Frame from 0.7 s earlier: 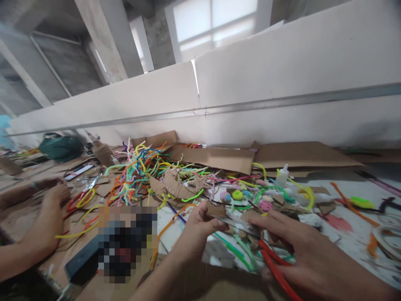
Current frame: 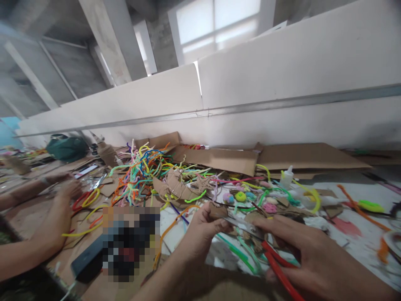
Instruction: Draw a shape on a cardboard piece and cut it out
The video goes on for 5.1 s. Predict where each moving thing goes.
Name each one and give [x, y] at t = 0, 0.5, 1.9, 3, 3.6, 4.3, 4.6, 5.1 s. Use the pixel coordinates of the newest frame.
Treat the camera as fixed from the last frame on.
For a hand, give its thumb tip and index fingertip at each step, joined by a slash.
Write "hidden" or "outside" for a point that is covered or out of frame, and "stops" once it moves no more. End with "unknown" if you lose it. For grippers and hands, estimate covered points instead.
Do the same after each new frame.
red and yellow handled scissors: [264, 245] [264, 244] [271, 238] [264, 247] [281, 230] [273, 239] [277, 240] [283, 230]
small cardboard cutout piece: [218, 213] [219, 213] [223, 215] [224, 218] [232, 223] [247, 236] [249, 239] [239, 224]
left hand: [234, 225]/[229, 215] [232, 224]/[227, 216] [235, 223]/[231, 216] [240, 231]/[235, 220] [246, 236]/[241, 224] [264, 255]/[254, 243] [264, 259]/[259, 246] [251, 235]/[244, 222]
right hand: [265, 254]/[244, 224] [268, 252]/[246, 222] [261, 257]/[247, 218] [268, 259]/[248, 231] [268, 246]/[254, 215] [256, 248]/[250, 224] [256, 252]/[250, 230] [260, 237]/[256, 215]

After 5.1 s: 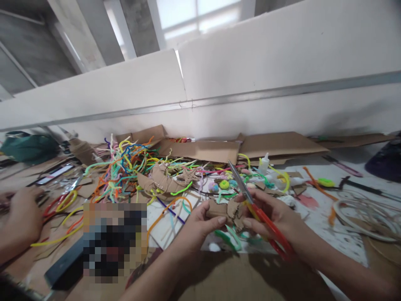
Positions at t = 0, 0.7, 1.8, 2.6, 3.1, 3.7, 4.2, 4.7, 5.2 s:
red and yellow handled scissors: [258, 211] [252, 212] [254, 210] [252, 213] [245, 226] stops
small cardboard cutout piece: [221, 211] [230, 222] [228, 212] [208, 201] stops
left hand: [230, 219]/[225, 208] [218, 231]/[234, 224] [230, 219]/[214, 209] [218, 207]/[213, 205] [216, 205]/[212, 205] [219, 210]/[213, 210] [219, 209]/[215, 208] [218, 209]/[214, 205] [219, 209]/[215, 205]
right hand: [238, 219]/[235, 200] [234, 222]/[232, 205] [234, 223]/[236, 201] [235, 223]/[234, 203] [236, 238]/[226, 212] [239, 239]/[227, 212] [237, 240]/[227, 214] [239, 240]/[230, 220] [239, 236]/[230, 215]

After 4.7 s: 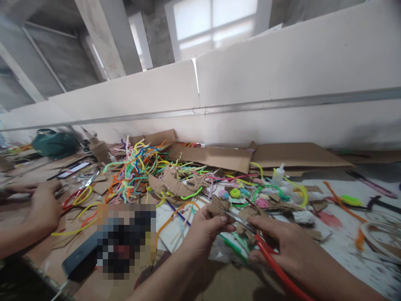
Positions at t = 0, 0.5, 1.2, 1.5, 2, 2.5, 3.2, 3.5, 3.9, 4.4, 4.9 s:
red and yellow handled scissors: [259, 238] [258, 237] [260, 238] [270, 221] [270, 227] [267, 224] [262, 237] [260, 236] [261, 236] [262, 235] [271, 224]
small cardboard cutout piece: [219, 207] [218, 207] [216, 204] [223, 212] [243, 223] [235, 221] [221, 210] [221, 211] [220, 212] [220, 212] [241, 225]
left hand: [233, 217]/[227, 212] [233, 217]/[228, 212] [225, 210]/[217, 204] [229, 217]/[220, 199] [234, 215]/[245, 230] [242, 222]/[235, 226] [232, 215]/[225, 216] [233, 213]/[225, 215] [232, 214]/[225, 217] [231, 214]/[225, 215] [252, 234]/[242, 230]
right hand: [252, 252]/[242, 230] [253, 249]/[242, 225] [254, 251]/[241, 227] [255, 229]/[250, 205] [255, 229]/[250, 213] [250, 231]/[247, 211] [259, 249]/[241, 217] [256, 248]/[243, 219] [256, 248]/[242, 221] [259, 249]/[244, 216] [252, 230]/[250, 209]

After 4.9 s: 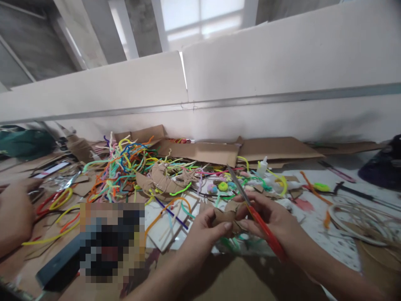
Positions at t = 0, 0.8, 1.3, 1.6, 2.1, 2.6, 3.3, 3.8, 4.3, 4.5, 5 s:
left hand: [236, 225]/[229, 222] [241, 229]/[229, 226] [240, 228]/[229, 228] [242, 229]/[234, 226] [241, 228]/[233, 226] [243, 230]/[231, 228] [242, 227]/[230, 227] [237, 224]/[230, 223] [242, 227]/[231, 227] stops
right hand: [237, 221]/[235, 201] [238, 228]/[239, 210] [238, 227]/[236, 210] [238, 227]/[235, 209] [237, 225]/[234, 206] [239, 228]/[236, 209] [239, 221]/[239, 204] stops

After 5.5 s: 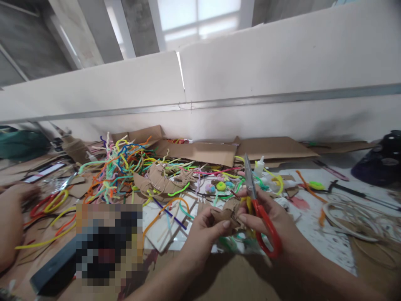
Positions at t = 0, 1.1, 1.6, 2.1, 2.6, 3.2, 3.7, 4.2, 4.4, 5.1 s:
red and yellow handled scissors: [258, 209] [249, 214] [251, 215] [254, 212] [251, 215] [252, 212] [253, 214] [242, 226] stops
small cardboard cutout piece: [228, 216] [226, 218] [226, 218] [222, 215] [224, 217] [224, 217] [220, 216] [207, 207] stops
left hand: [233, 222]/[225, 222] [236, 227]/[227, 226] [235, 225]/[226, 227] [230, 219]/[222, 220] [236, 225]/[230, 220] [234, 222]/[225, 221] [228, 218]/[224, 215] [218, 210]/[212, 208] [222, 211]/[214, 210] [220, 212]/[216, 204]
right hand: [236, 214]/[240, 197] [237, 222]/[234, 204] [236, 221]/[236, 204] [237, 217]/[239, 199] [234, 221]/[233, 202] [234, 220]/[235, 201] [233, 217]/[233, 197] [233, 240]/[225, 211] [237, 239]/[226, 211] [235, 238]/[226, 212]

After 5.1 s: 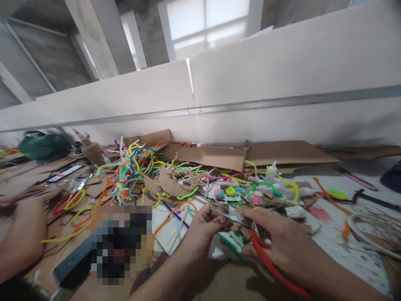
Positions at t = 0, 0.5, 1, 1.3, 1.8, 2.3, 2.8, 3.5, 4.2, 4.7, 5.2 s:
red and yellow handled scissors: [253, 235] [254, 231] [261, 244] [264, 246] [264, 246] [264, 246] [264, 246] [264, 246] [264, 246] [264, 246] [259, 244]
small cardboard cutout piece: [219, 213] [216, 210] [212, 208] [225, 216] [236, 225] [237, 226] [229, 216] [237, 221] [228, 218] [220, 215] [206, 207]
left hand: [231, 217]/[226, 210] [226, 212]/[221, 211] [222, 208]/[216, 208] [237, 222]/[230, 220] [249, 233]/[238, 225] [252, 236]/[240, 230] [240, 223]/[230, 223] [227, 230]/[241, 212] [234, 217]/[230, 217] [237, 221]/[229, 221] [220, 210]/[214, 215]
right hand: [247, 245]/[237, 218] [249, 241]/[239, 214] [272, 242]/[241, 224] [255, 221]/[244, 221] [249, 229]/[248, 233] [253, 229]/[258, 239] [253, 215]/[258, 224] [242, 225]/[252, 235] [247, 214]/[250, 220] [248, 220]/[246, 231] [285, 250]/[251, 231]

